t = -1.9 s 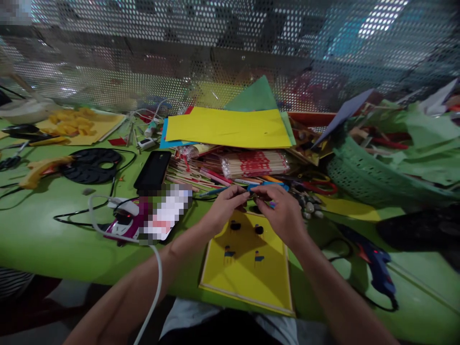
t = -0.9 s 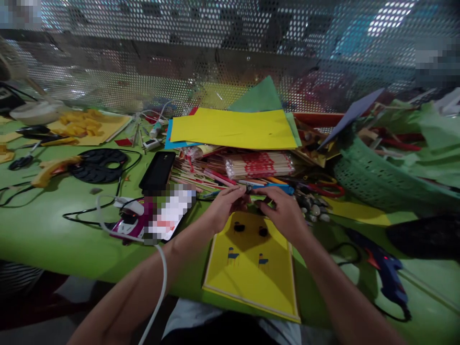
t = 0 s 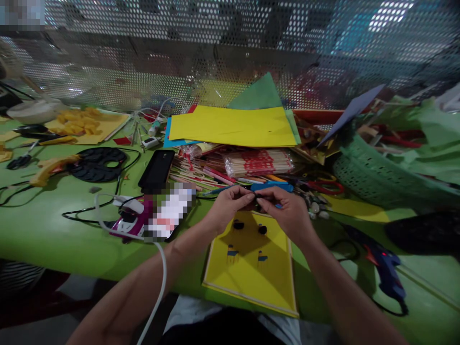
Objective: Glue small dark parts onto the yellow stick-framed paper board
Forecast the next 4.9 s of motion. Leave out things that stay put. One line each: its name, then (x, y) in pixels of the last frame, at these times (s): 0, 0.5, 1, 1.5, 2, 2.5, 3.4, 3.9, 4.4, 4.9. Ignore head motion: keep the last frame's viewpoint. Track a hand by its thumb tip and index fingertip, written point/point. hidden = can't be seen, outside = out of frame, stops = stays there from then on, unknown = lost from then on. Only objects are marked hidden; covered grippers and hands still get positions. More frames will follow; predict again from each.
right hand: (259, 200)/(256, 195) (259, 200)/(257, 197) (254, 202)/(254, 195) (256, 202)/(255, 197) (259, 202)/(259, 196) (260, 201)/(258, 194) (262, 198)/(259, 193) (263, 195)/(260, 190) (261, 198)/(265, 210) (263, 198)/(268, 212)

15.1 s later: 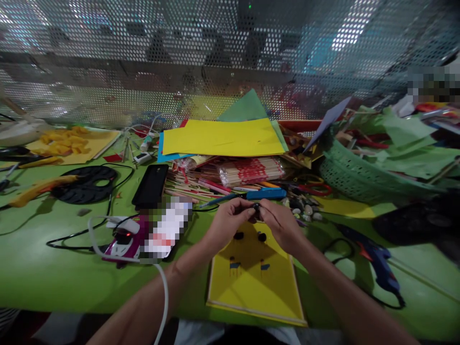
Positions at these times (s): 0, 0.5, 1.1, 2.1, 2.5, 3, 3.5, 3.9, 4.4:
left hand: (259, 210)/(256, 209) (259, 210)/(256, 208) (258, 210)/(256, 207) (258, 210)/(256, 208) (259, 209)/(256, 207) (257, 211)/(257, 208) (254, 205)/(250, 202) (256, 208)/(251, 204) (260, 212)/(259, 202)
right hand: (259, 208)/(266, 220) (258, 209)/(264, 220) (262, 207)/(264, 220) (258, 209)/(264, 220) (260, 209)/(264, 221) (260, 208)/(264, 221) (262, 203)/(260, 202) (262, 206)/(261, 207) (262, 208)/(262, 208)

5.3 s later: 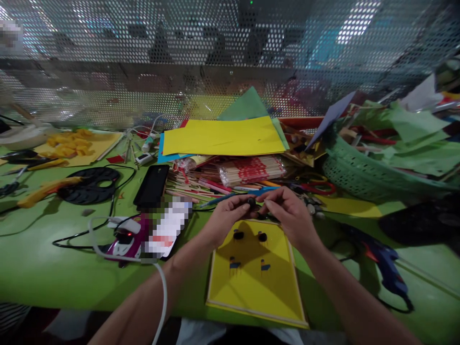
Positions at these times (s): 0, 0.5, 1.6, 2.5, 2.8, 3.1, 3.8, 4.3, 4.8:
small dark craft part: (253, 202) (252, 202) (253, 203) (254, 206) (254, 207) (243, 198) (236, 198) (239, 199) (240, 197)
yellow stick-framed paper board: (254, 268) (254, 268) (254, 268) (254, 268) (254, 268) (254, 268) (248, 254) (251, 263) (251, 263)
left hand: (254, 206)/(255, 198) (253, 205)/(253, 196) (255, 207)/(251, 197) (254, 209)/(256, 201) (255, 210)/(255, 201) (244, 202)/(242, 195) (236, 201)/(235, 197) (240, 201)/(238, 196) (243, 201)/(240, 194)

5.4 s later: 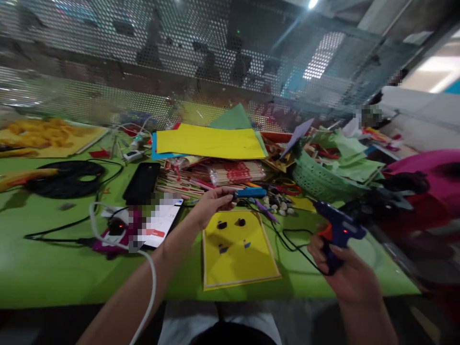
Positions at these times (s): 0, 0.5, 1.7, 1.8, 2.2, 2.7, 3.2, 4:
blue hot glue gun: (339, 228) (282, 196) (270, 204) stops
right hand: (328, 242)/(319, 233) (278, 205)/(269, 205) (268, 214)/(262, 218) stops

